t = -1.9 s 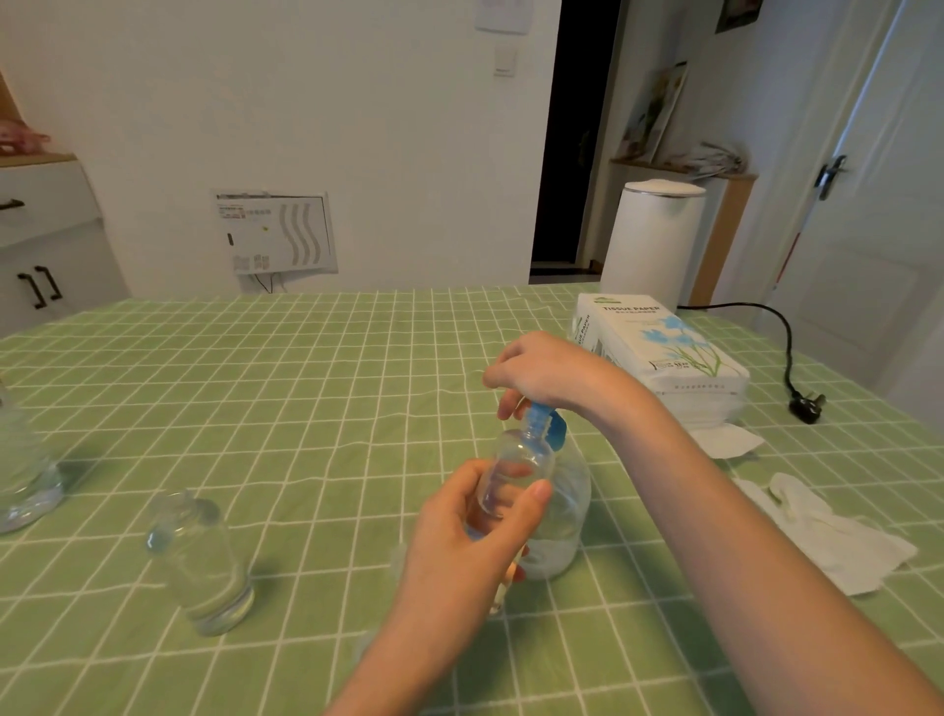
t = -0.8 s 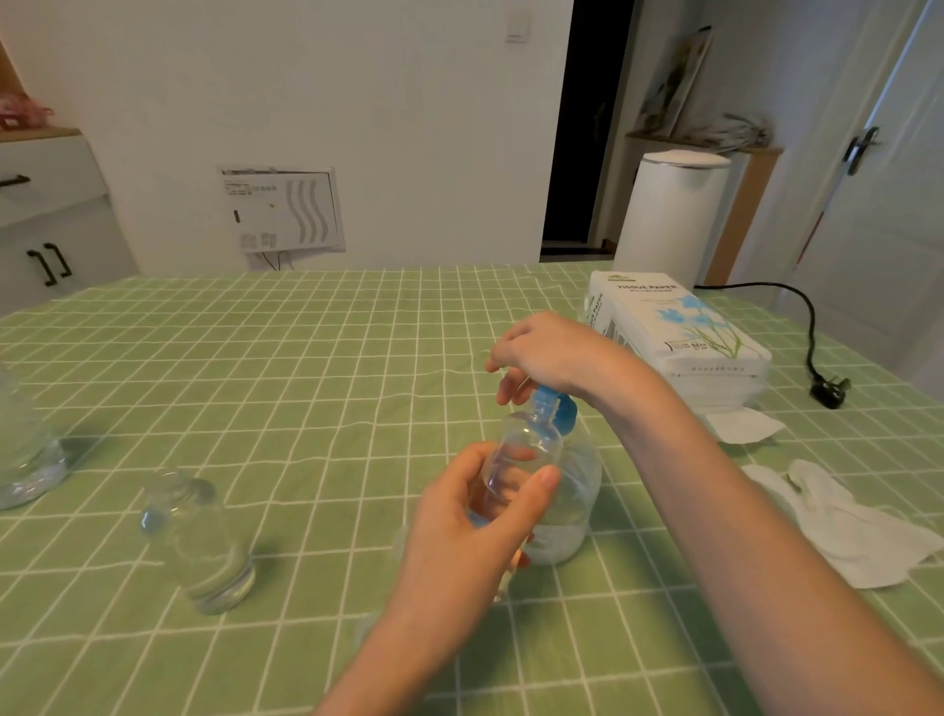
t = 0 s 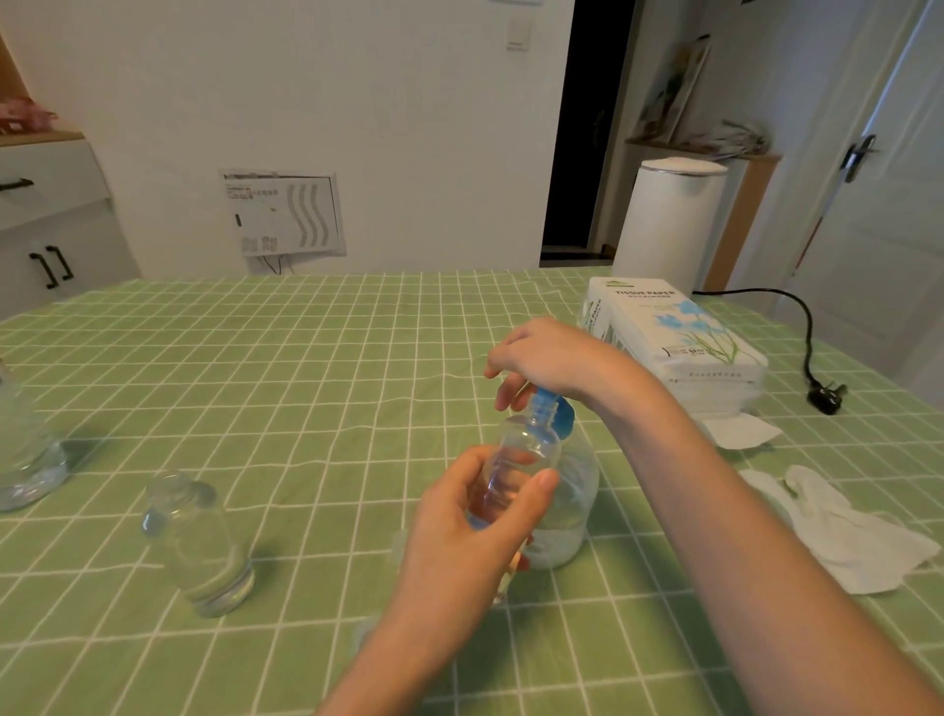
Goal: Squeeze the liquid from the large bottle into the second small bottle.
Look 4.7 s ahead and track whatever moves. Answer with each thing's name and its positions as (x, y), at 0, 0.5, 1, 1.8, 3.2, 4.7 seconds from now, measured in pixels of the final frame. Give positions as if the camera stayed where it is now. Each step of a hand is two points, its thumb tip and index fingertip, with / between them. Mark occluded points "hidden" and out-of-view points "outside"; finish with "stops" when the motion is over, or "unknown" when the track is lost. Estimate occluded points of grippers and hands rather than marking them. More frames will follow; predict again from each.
right hand: (483, 365)/(486, 375) (490, 358)/(498, 368) (489, 376)/(491, 386) (472, 298)/(488, 370) (472, 328)/(493, 380) (471, 326)/(493, 366)

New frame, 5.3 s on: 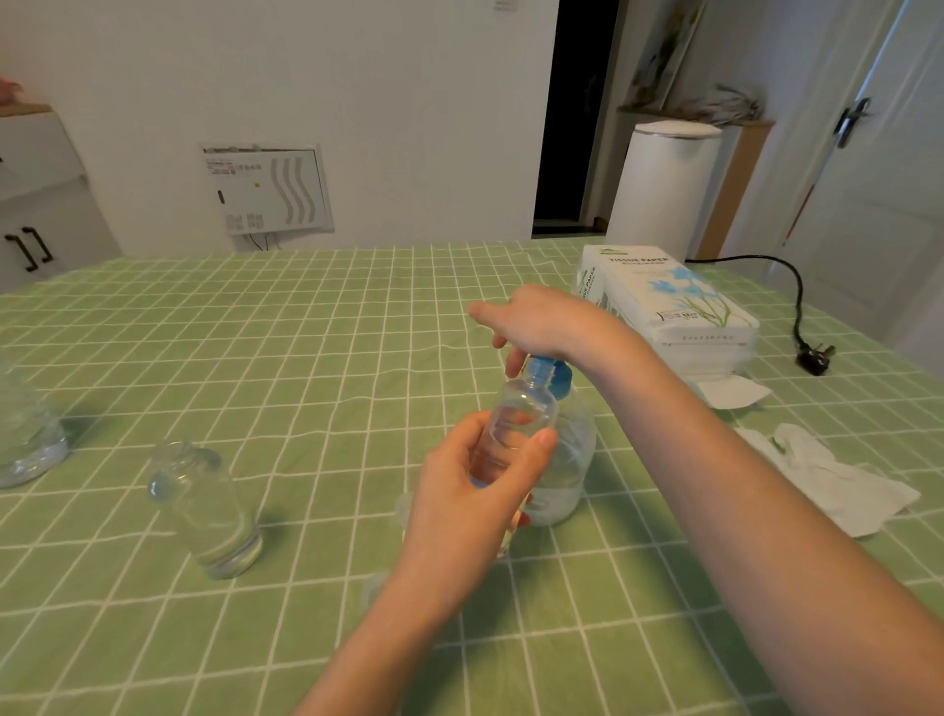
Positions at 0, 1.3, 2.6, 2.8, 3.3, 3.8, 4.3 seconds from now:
right hand: (469, 299)/(492, 339) (470, 306)/(490, 351) (471, 306)/(481, 346) (473, 319)/(485, 356) (470, 309)/(483, 346) (472, 309)/(487, 337) (476, 317)/(488, 352)

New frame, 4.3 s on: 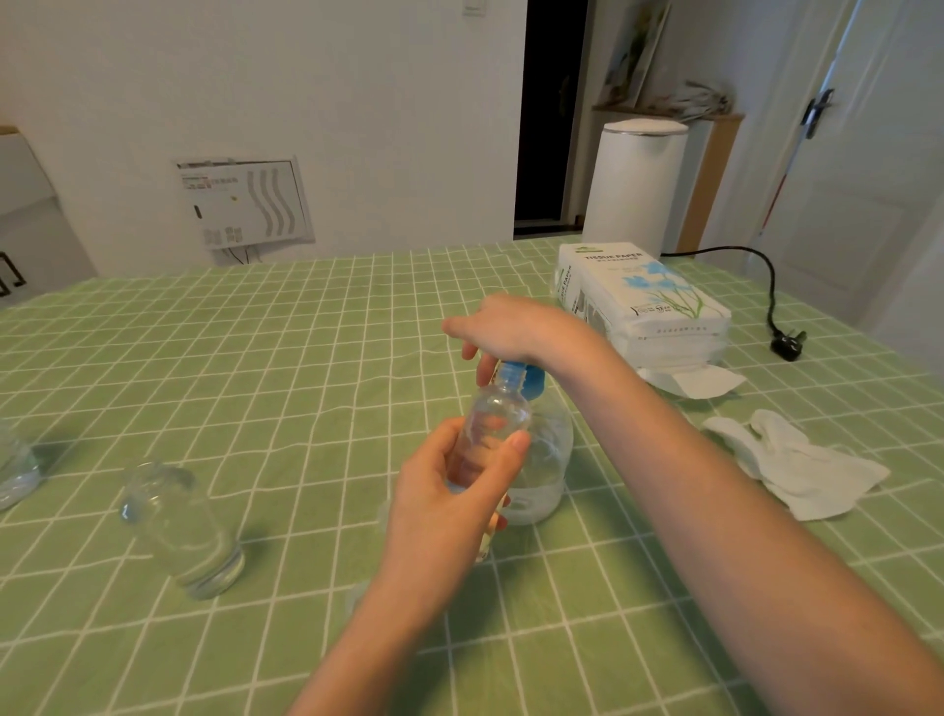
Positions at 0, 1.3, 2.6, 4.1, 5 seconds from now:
right hand: (449, 322)/(465, 355) (438, 309)/(456, 350) (441, 314)/(463, 335) (446, 332)/(465, 350) (450, 329)/(467, 346)

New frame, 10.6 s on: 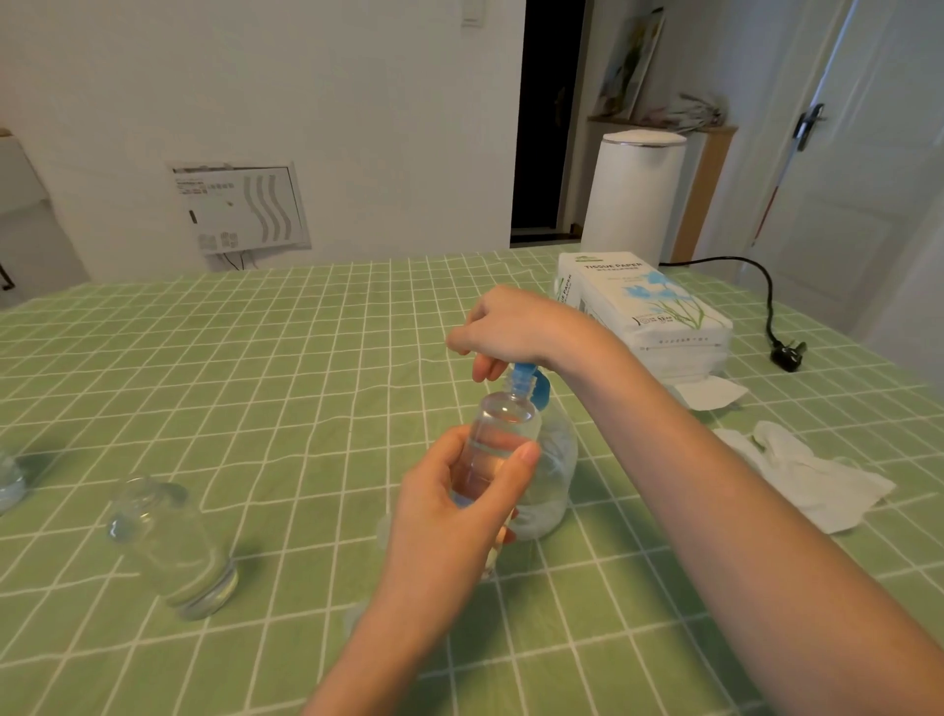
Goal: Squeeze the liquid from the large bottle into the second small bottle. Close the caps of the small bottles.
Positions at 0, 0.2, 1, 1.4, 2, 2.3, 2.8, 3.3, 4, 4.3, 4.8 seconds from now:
small clear plastic bottle: (496, 444) (494, 449) (491, 446) (481, 459) (272, 712) outside outside outside outside outside outside
small translucent bottle cap: (356, 619) (356, 619) (356, 619) (356, 619) (356, 619) (356, 619) (337, 597) (302, 609) (279, 609) (257, 606) (278, 584)
left hand: (539, 456)/(538, 449) (538, 462)/(533, 451) (547, 461)/(516, 418) (532, 469)/(508, 417) outside/(314, 629) outside/(273, 657) outside/(290, 631) outside/(288, 656) outside/(304, 627) outside/(300, 633) outside/(312, 610)
right hand: (448, 338)/(463, 351) (449, 347)/(464, 358) (465, 312)/(446, 328) (471, 285)/(453, 301) (372, 552)/(368, 518) (342, 649)/(365, 576) (312, 631)/(293, 575) (282, 639)/(274, 587) (218, 668)/(242, 603) (163, 686)/(218, 558) (228, 649)/(226, 532)

